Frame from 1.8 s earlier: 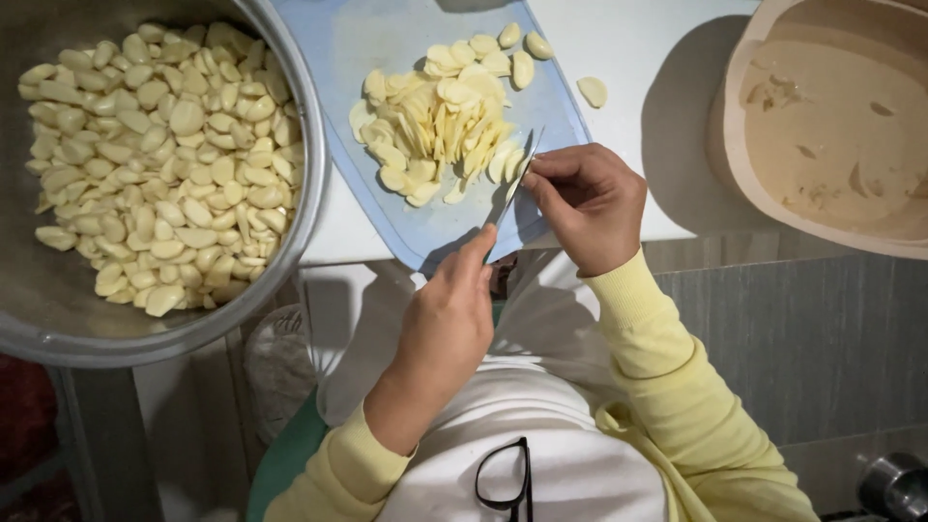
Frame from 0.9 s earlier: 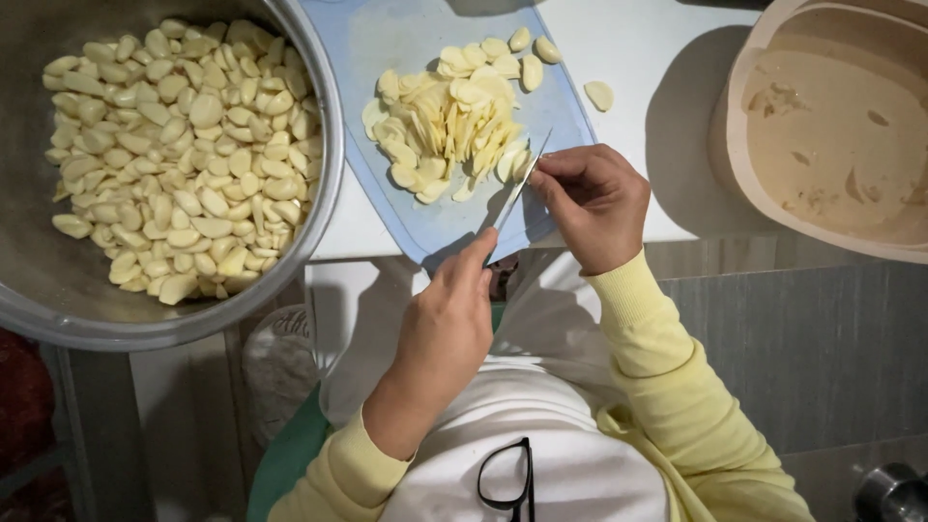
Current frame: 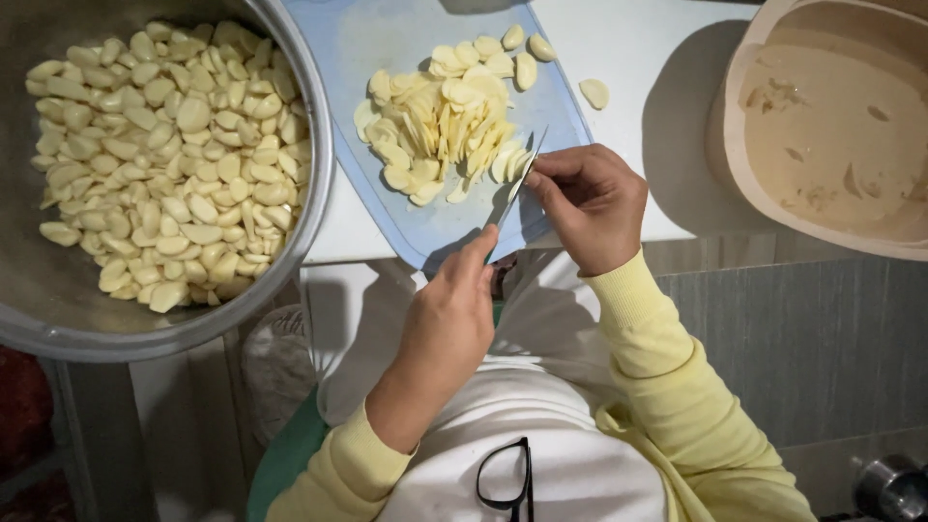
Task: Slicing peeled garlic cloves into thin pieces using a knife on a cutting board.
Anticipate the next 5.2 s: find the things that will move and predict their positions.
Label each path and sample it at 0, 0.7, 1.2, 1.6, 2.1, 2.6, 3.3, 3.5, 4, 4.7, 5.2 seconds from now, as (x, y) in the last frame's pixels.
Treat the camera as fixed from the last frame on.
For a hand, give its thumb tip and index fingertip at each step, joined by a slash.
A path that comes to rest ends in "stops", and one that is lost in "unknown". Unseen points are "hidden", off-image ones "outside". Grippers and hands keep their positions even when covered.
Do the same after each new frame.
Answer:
small knife with teal handle: (512, 197) (511, 199) (505, 206) (508, 202) (510, 201) (513, 195) (511, 202) (513, 198) (489, 201) (493, 199) (508, 206)
peeled garlic clove: (529, 167) (530, 170) (531, 168) (529, 168) (530, 170) (530, 168) (527, 171) (527, 174) (558, 130) (605, 65) (605, 65)
peeled garlic clove: (525, 71) (525, 71) (525, 71) (525, 71) (525, 71) (525, 71) (525, 71) (525, 71) (525, 71) (559, 149) (541, 167)
left hand: (486, 264)/(494, 226) (480, 271)/(490, 231) (478, 280)/(487, 238) (480, 274)/(490, 233) (483, 271)/(492, 232) (487, 260)/(495, 221) (484, 267)/(493, 229) (489, 266)/(498, 226) (469, 263)/(475, 223) (468, 266)/(476, 223) (484, 271)/(490, 232)
right hand: (530, 175)/(543, 163) (531, 174)/(543, 163) (534, 175)/(543, 165) (532, 176)/(543, 164) (533, 175)/(543, 164) (531, 175)/(543, 161) (525, 178)/(539, 168) (521, 183)/(535, 173) (568, 81)/(568, 66) (547, 159)/(560, 133) (543, 180)/(548, 150)

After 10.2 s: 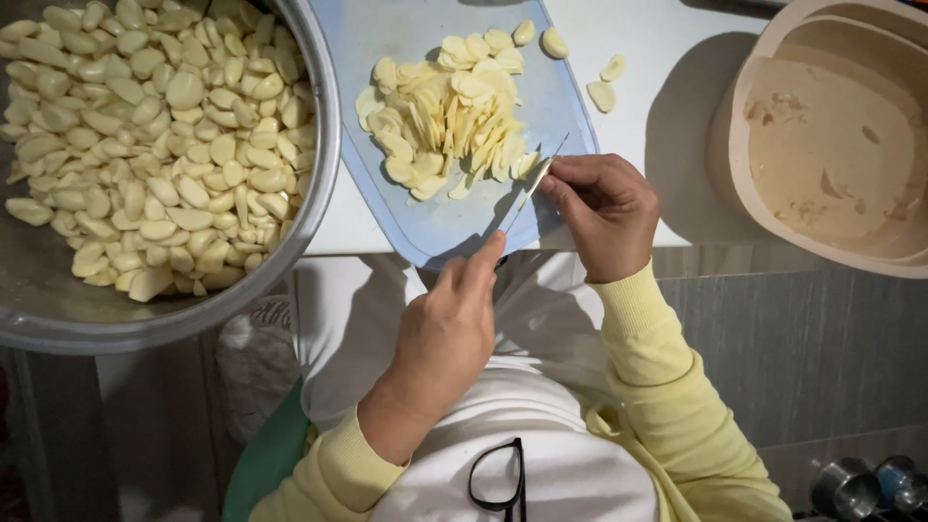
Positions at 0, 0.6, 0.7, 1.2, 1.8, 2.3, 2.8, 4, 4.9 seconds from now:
peeled garlic clove: (541, 173) (541, 172) (540, 171) (541, 171) (542, 172) (540, 172) (541, 173) (542, 173) (576, 156)
left hand: (484, 278)/(500, 236) (487, 273)/(503, 232) (489, 268)/(505, 227) (486, 270)/(504, 230) (488, 269)/(501, 226) (485, 276)/(499, 234) (489, 271)/(504, 229) (481, 276)/(502, 231) (478, 255)/(488, 214)
right hand: (542, 181)/(557, 166) (540, 181)/(556, 165) (540, 180)/(556, 164) (540, 181)/(557, 166) (542, 178)/(556, 164) (541, 179)/(556, 165) (540, 179)/(554, 167) (540, 178)/(556, 164) (587, 157)/(587, 140)

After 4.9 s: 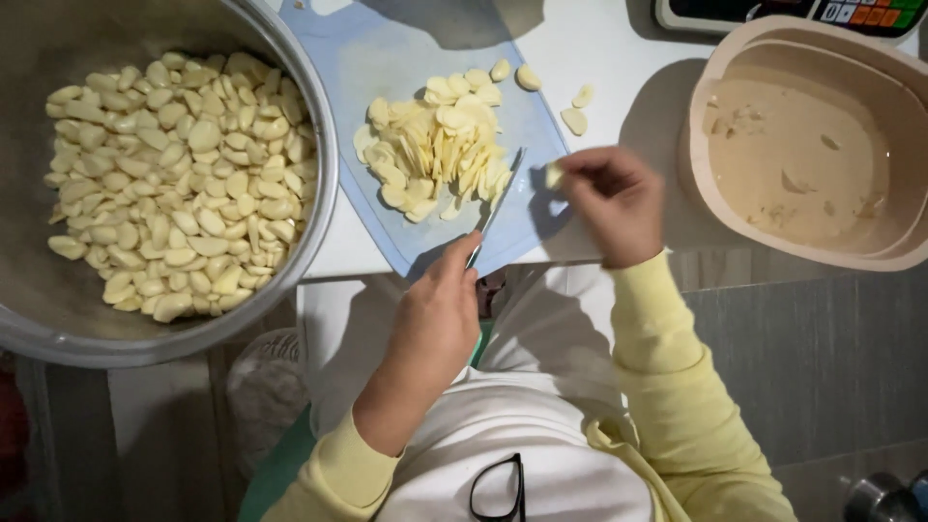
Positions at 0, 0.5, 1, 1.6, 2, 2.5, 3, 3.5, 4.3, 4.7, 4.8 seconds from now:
small knife with teal handle: (490, 218) (483, 220) (494, 223) (496, 221) (496, 224) (498, 220) (504, 205) (485, 220) (499, 216) (505, 204) (507, 201)
peeled garlic clove: (554, 175) (559, 148) (565, 119) stops
peeled garlic clove: (528, 78) (524, 80) (519, 193) stops
left hand: (469, 269)/(476, 232) (461, 279)/(469, 242) (471, 277)/(479, 239) (472, 290)/(482, 251) (471, 293)/(480, 254) (473, 288)/(485, 250) (481, 271)/(491, 232) (465, 282)/(474, 242) (473, 283)/(484, 244) (477, 270)/(489, 231) (478, 270)/(491, 230)
right hand: (564, 176)/(562, 161) (537, 86)/(519, 68) (523, 200)/(531, 179) stops

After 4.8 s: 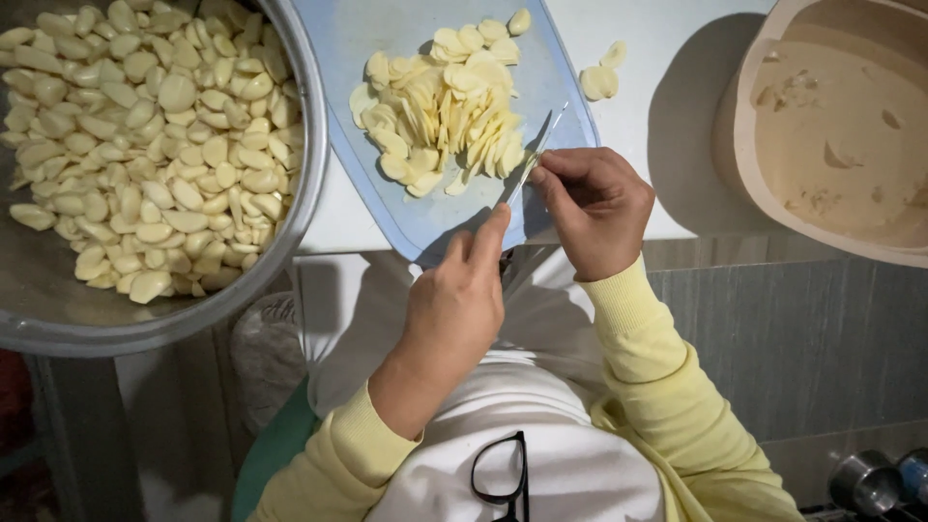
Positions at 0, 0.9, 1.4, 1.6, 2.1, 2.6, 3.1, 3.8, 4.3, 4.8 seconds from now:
small knife with teal handle: (522, 178) (509, 203) (516, 189) (519, 186) (513, 199) (512, 200) (521, 183) (509, 207) stops
left hand: (487, 254)/(502, 211) (477, 276)/(490, 234) (487, 261)/(500, 220) (488, 256)/(501, 215) (480, 272)/(494, 229) (481, 273)/(496, 230) (486, 258)/(503, 213) (481, 279)/(493, 236) stops

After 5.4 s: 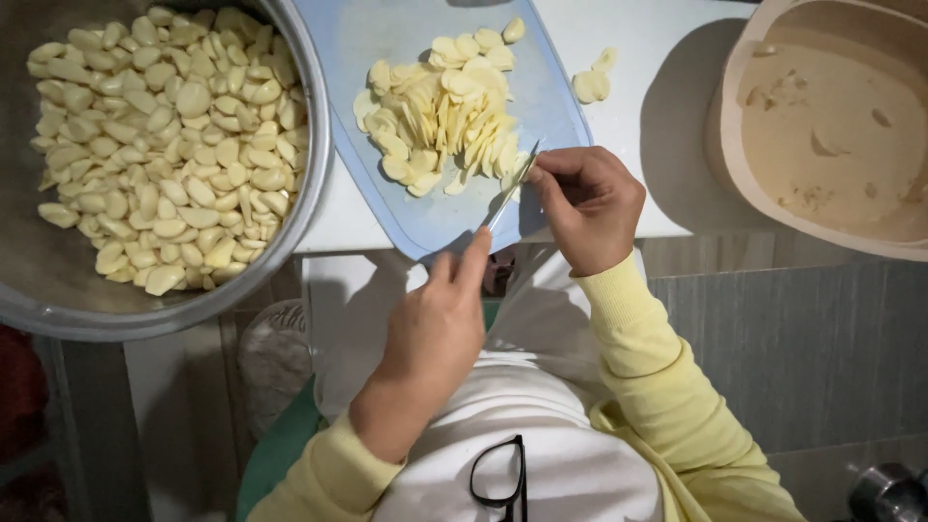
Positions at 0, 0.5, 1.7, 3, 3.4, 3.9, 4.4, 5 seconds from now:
small peeled garlic clove: (513, 30) (513, 30) (513, 30) (513, 30) (513, 30) (513, 30) (506, 34) (577, 102)
left hand: (466, 285)/(485, 234) (471, 284)/(483, 242) (477, 277)/(491, 231) (483, 271)/(493, 231) (478, 282)/(490, 236) (470, 280)/(482, 239) (461, 273)/(468, 233) (464, 267)/(474, 227)
right hand: (536, 167)/(542, 158) (536, 168)/(543, 159) (535, 168)/(542, 159) (535, 167)/(542, 158) (535, 170)/(542, 160) (542, 162)/(544, 151) (526, 45)/(506, 25) (580, 116)/(577, 85)

